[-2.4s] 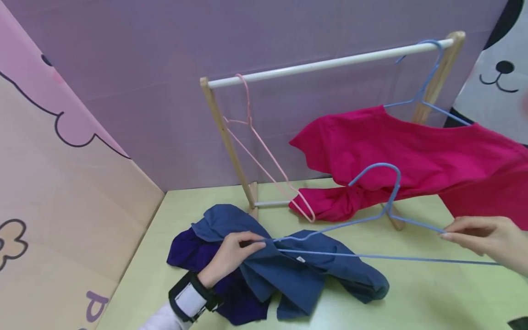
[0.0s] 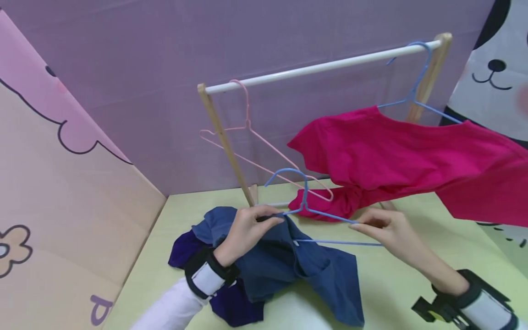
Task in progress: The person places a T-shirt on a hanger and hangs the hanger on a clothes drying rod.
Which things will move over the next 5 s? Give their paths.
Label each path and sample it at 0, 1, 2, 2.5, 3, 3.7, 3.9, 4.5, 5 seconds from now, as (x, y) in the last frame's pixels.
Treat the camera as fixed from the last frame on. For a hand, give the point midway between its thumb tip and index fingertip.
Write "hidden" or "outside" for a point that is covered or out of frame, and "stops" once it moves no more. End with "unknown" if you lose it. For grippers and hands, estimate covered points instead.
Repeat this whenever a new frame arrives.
blue wire hanger: (304, 206) (293, 206) (277, 197) (272, 203) (268, 208) (283, 211) (284, 211) (289, 213) (303, 213)
left hand: (284, 218) (289, 213) (274, 206) (269, 213) (266, 219) (279, 224) (279, 223) (284, 223) (278, 227)
right hand: (356, 229) (344, 220) (332, 278) (373, 252) (389, 232) (352, 226) (343, 223) (337, 234) (353, 234)

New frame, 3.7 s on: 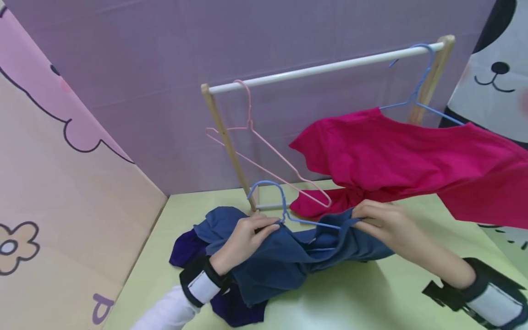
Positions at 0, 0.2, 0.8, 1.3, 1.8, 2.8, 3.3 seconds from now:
blue wire hanger: (285, 211) (286, 211) (291, 213) (305, 213) (322, 209) (358, 194) (367, 147)
slate blue T-shirt: (290, 257) (290, 257) (291, 257) (294, 259) (306, 258) (330, 249) (354, 212)
left hand: (281, 224) (281, 223) (286, 223) (280, 227) (277, 225) (261, 233) (257, 235)
right hand: (353, 226) (345, 223) (339, 234) (354, 234) (390, 235) (410, 231) (425, 186)

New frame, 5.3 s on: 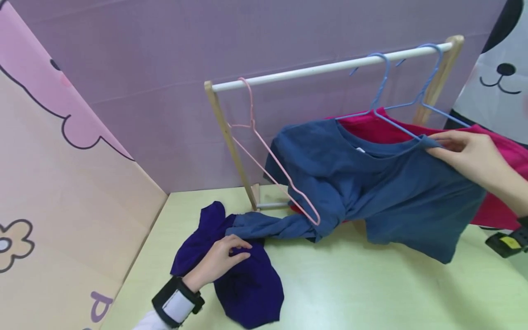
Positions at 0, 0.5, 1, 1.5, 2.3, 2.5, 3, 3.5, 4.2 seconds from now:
dark purple T-shirt: (239, 277) (239, 277) (230, 255) (222, 254) (211, 239) (207, 233) (224, 216) (264, 244) (279, 275)
left hand: (252, 250) (253, 266) (254, 288) (249, 279) (207, 223) (200, 207) (201, 181) (260, 197) (289, 233)
right hand: (429, 145) (438, 145) (406, 199) (383, 245) (382, 247) (385, 247) (382, 246) (354, 241) (316, 243)

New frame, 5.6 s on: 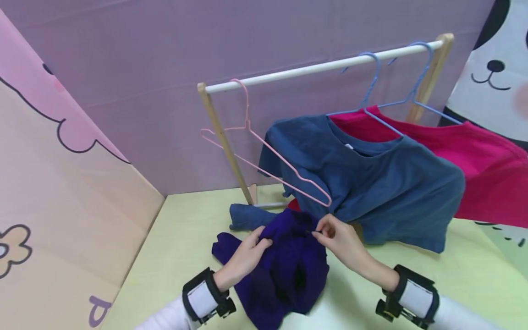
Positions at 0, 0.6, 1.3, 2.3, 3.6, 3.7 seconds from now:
dark purple T-shirt: (282, 266) (279, 263) (297, 260) (284, 269) (278, 270) hidden
pink wire hanger: (248, 126) (248, 126) (248, 126) (248, 126) (290, 116) hidden
left hand: (276, 235) (266, 232) (262, 227) (267, 227) (260, 227) unknown
right hand: (316, 231) (320, 241) (359, 214) (289, 170) (330, 150) unknown

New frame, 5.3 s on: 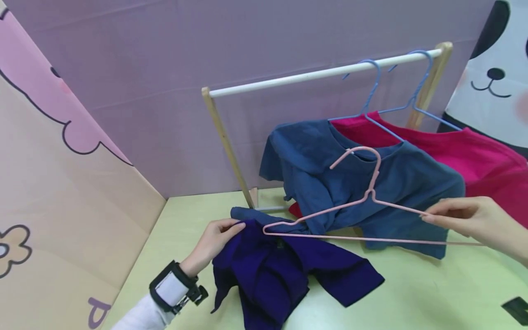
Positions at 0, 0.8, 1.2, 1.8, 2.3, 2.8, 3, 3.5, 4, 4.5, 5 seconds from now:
pink wire hanger: (370, 195) (364, 200) (344, 209) (308, 221) (280, 232) (277, 224) (277, 222) (272, 214) (269, 212) (267, 213) (263, 216)
left hand: (247, 225) (253, 241) (261, 243) (268, 246) (274, 244) (274, 236) (274, 234) (269, 227) (266, 225) (264, 226) (260, 229)
right hand: (427, 216) (416, 220) (395, 225) (360, 235) (331, 243) (325, 239) (325, 237) (326, 231) (306, 264) (314, 265) (339, 253)

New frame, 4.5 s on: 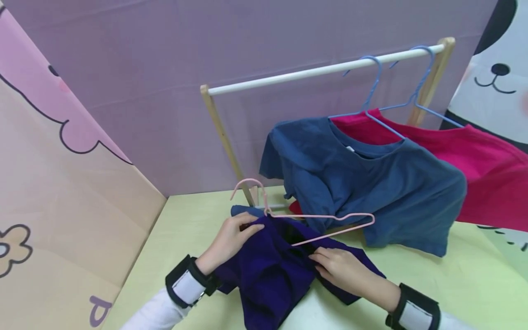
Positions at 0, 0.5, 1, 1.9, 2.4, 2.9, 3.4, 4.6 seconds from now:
dark purple T-shirt: (277, 268) (281, 267) (288, 265) (290, 264) (290, 264) (289, 268) (290, 268) (304, 271)
pink wire hanger: (267, 212) (263, 214) (259, 215) (261, 218) (269, 218) (273, 224) (275, 225) (302, 216)
left hand: (264, 225) (260, 227) (256, 227) (256, 232) (263, 230) (265, 234) (267, 235) (270, 233)
right hand: (314, 263) (339, 252) (362, 245) (361, 226) (339, 231) (333, 227) (333, 239) (362, 241)

